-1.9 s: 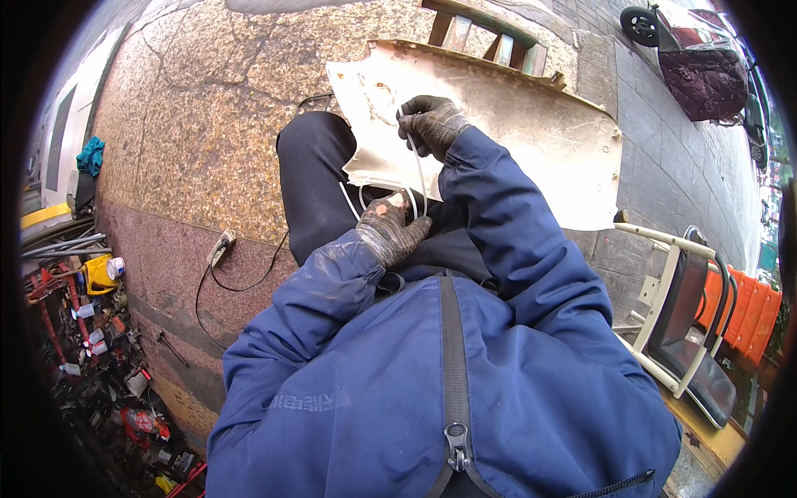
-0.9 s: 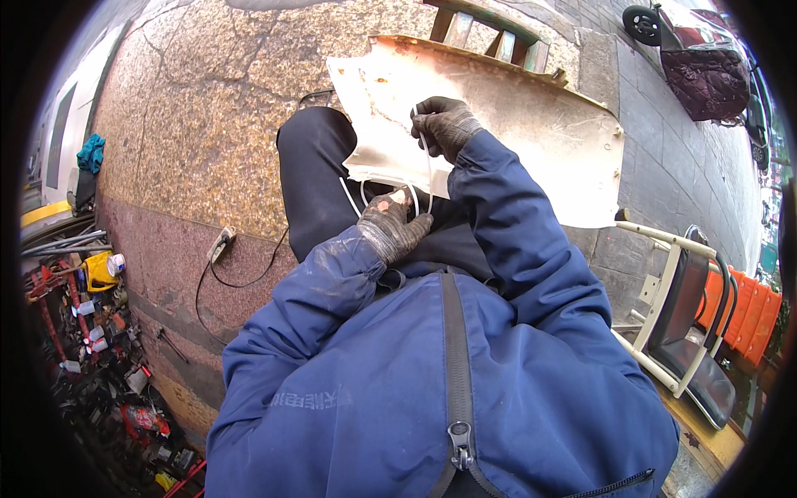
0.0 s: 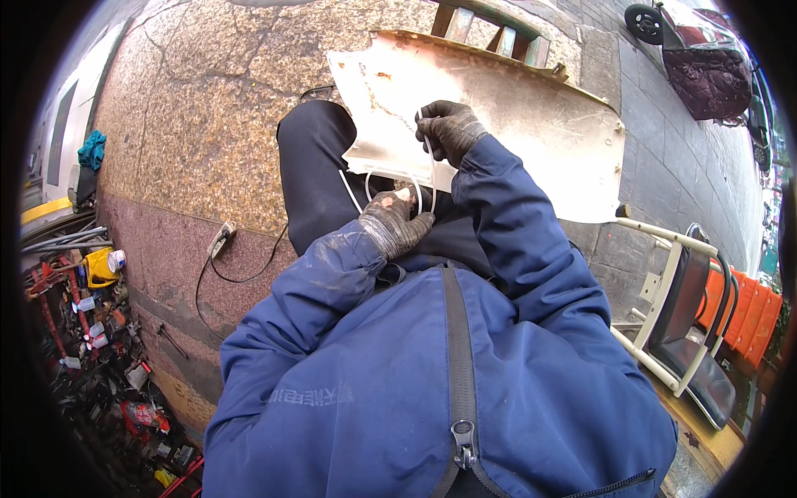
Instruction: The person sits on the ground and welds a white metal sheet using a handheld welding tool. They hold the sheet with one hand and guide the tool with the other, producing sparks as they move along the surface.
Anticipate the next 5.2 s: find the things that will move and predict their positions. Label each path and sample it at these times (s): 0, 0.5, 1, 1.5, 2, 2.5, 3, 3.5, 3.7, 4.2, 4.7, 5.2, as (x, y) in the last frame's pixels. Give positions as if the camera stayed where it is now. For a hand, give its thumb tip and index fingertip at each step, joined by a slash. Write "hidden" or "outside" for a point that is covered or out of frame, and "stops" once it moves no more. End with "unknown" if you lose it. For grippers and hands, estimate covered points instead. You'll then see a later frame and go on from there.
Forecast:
looped white plastic welding rod: (435, 197) (434, 199) (434, 202) (433, 203) (433, 207) (432, 208) (432, 202) (424, 198) (421, 198) (417, 185) (415, 181) (441, 104)
left hand: (430, 219)/(413, 199) (431, 222)/(419, 203) (426, 224)/(421, 205) (425, 228)/(422, 207) (429, 232)/(425, 212) (426, 232)/(424, 209) (417, 206)/(396, 200) (360, 147)/(338, 126) (358, 142)/(343, 126) (358, 132)/(347, 119) (356, 122)/(354, 118) (361, 113)/(351, 120)
right hand: (418, 125)/(417, 122) (418, 129)/(417, 127) (419, 135)/(416, 132) (417, 142)/(412, 138) (414, 148)/(410, 145) (412, 150)/(407, 147) (413, 137)/(410, 134) (403, 126)/(402, 124) (400, 126)/(399, 124) (396, 118)/(397, 115) (394, 113)/(394, 111) (427, 60)/(426, 59)

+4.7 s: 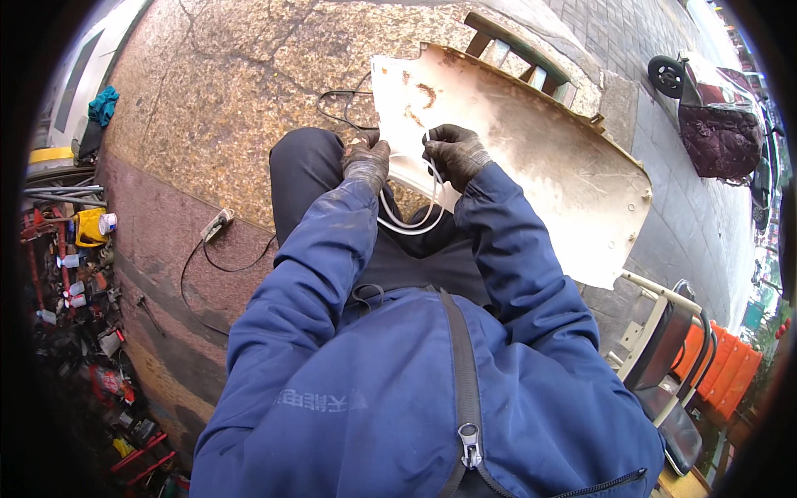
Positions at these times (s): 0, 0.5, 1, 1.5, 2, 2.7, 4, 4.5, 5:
large cracked white panel: (513, 152) (510, 149) (507, 146) (507, 145) (506, 147) (504, 149) (503, 145) stops
looped white plastic welding rod: (433, 217) (473, 143) (481, 132) (478, 131) (478, 134) (476, 140) (471, 135) stops
right hand: (425, 144)/(425, 141) (467, 96)/(466, 94) (473, 83)/(472, 81) (470, 83)/(469, 80) (470, 85)/(469, 84) (469, 92)/(468, 90) (466, 84)/(465, 83) (465, 80)/(464, 79) (463, 79)/(463, 77)

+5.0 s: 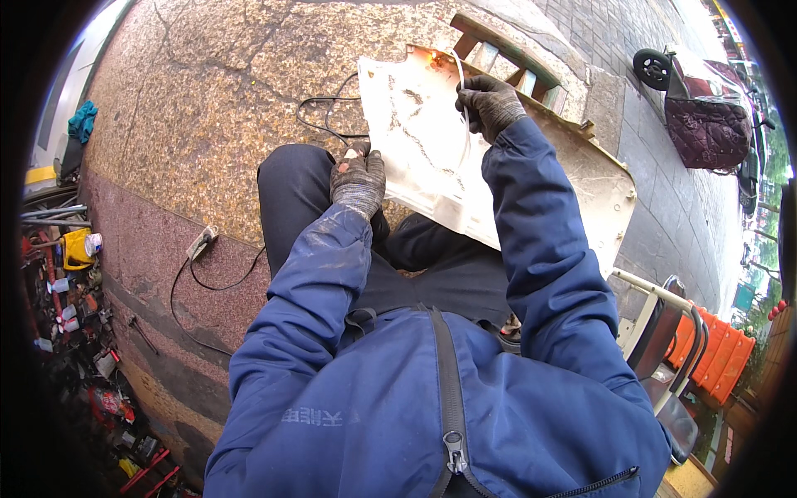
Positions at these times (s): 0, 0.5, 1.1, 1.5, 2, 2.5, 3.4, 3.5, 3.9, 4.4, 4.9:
large cracked white panel: (498, 156) (498, 154) (499, 155) (502, 156) (501, 154) (498, 152) (495, 148) (495, 149) (505, 181) (511, 169) (514, 170)
looped white plastic welding rod: (466, 146) (466, 144) (465, 142) (462, 142) (462, 142) (439, 161) (442, 170) (442, 170) (446, 181) (452, 180) (460, 189)
left hand: (373, 154)/(365, 149) (375, 151)/(365, 146) (371, 149)/(360, 145) (361, 159)/(344, 146) (378, 171)/(373, 172) (402, 174)/(400, 183) (413, 170)/(412, 172) (412, 170)/(412, 173) (406, 180)/(415, 182) (400, 153)/(419, 159) (412, 154)/(425, 165)
right hand: (458, 92)/(459, 89) (460, 89)/(459, 88) (459, 95)/(458, 94) (455, 95)/(453, 94) (454, 94)/(453, 93) (427, 113)/(426, 111) (427, 114)/(424, 111) (427, 114)/(424, 111) (438, 134)/(436, 131) (449, 137)/(446, 137) (457, 140)/(455, 141)

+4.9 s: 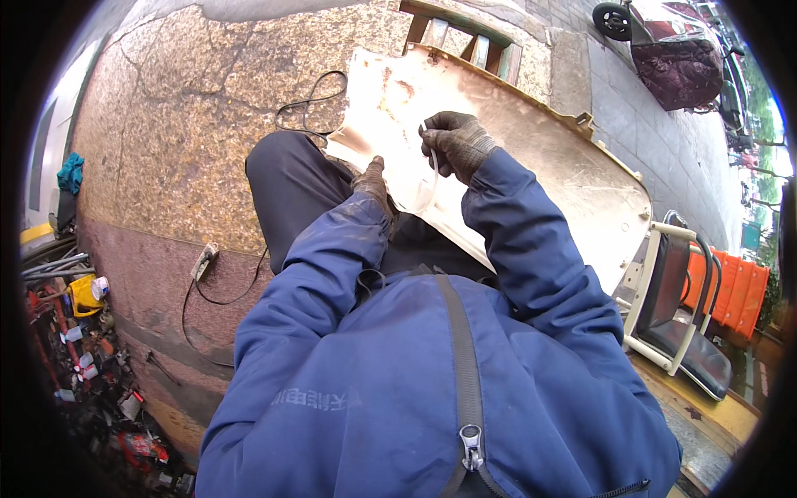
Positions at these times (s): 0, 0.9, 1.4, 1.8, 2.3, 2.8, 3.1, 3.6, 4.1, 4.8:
looped white plastic welding rod: (433, 187) (447, 214) (448, 215) (455, 214) (453, 213) (449, 205) (448, 188) (445, 180) (440, 174) (437, 168)
left hand: (383, 153)/(399, 162) (423, 184)/(428, 184) (430, 185)/(426, 185) (427, 198)/(417, 193) (419, 220)/(401, 206) (466, 221)/(449, 208) (457, 204)/(453, 206) (457, 193)/(459, 196) (454, 186)/(456, 189) (443, 176)/(446, 179)
right hand: (423, 135)/(421, 136) (438, 150)/(438, 151) (440, 150)/(440, 151) (440, 147)/(439, 148) (438, 147)/(437, 147) (436, 145)/(435, 147) (437, 141)/(435, 143) (440, 136)/(436, 135) (440, 139)/(438, 139) (434, 131)/(432, 134)

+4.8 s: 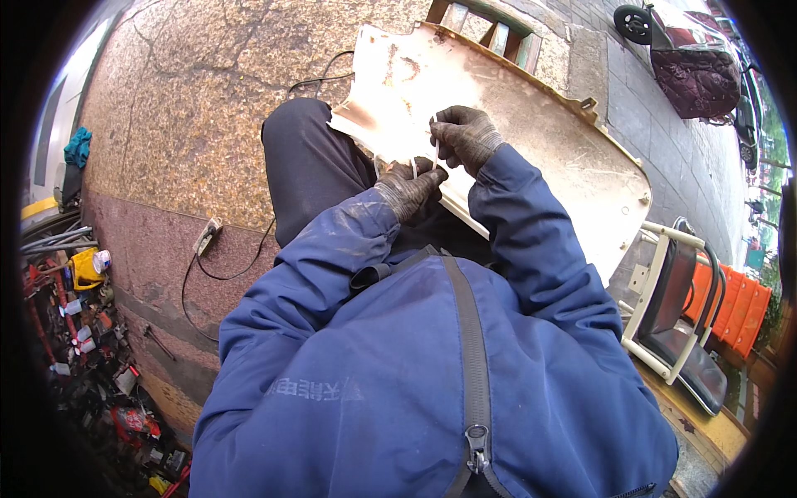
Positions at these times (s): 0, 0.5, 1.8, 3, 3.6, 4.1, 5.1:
looped white plastic welding rod: (435, 166) (432, 160) (427, 154) (423, 150) stops
left hand: (441, 175)/(445, 178) (440, 169)/(442, 174) (435, 165)/(441, 169) (427, 159)/(431, 154) (429, 158)/(431, 155) (432, 157)/(433, 158) (430, 155)/(427, 160)

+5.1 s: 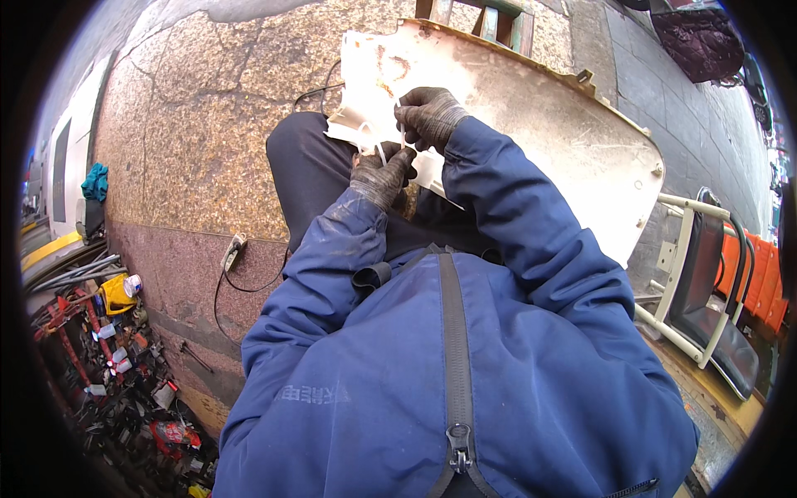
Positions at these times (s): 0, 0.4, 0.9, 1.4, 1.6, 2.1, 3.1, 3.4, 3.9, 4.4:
looped white plastic welding rod: (402, 144) (393, 147) (373, 141) (389, 136) (389, 137) (389, 138) (391, 131) stops
left hand: (412, 150)/(411, 156) (400, 153)/(389, 149) (376, 147)/(372, 135) (397, 145)/(400, 149) (396, 144)/(400, 149) (397, 145)/(399, 151) (398, 140)/(400, 145) stops
right hand: (397, 113)/(396, 114) (383, 113)/(386, 117) (359, 107)/(363, 107) (379, 105)/(380, 108) (381, 106)/(380, 109) (379, 106)/(380, 110) (383, 100)/(383, 103) (385, 98)/(385, 102) stops

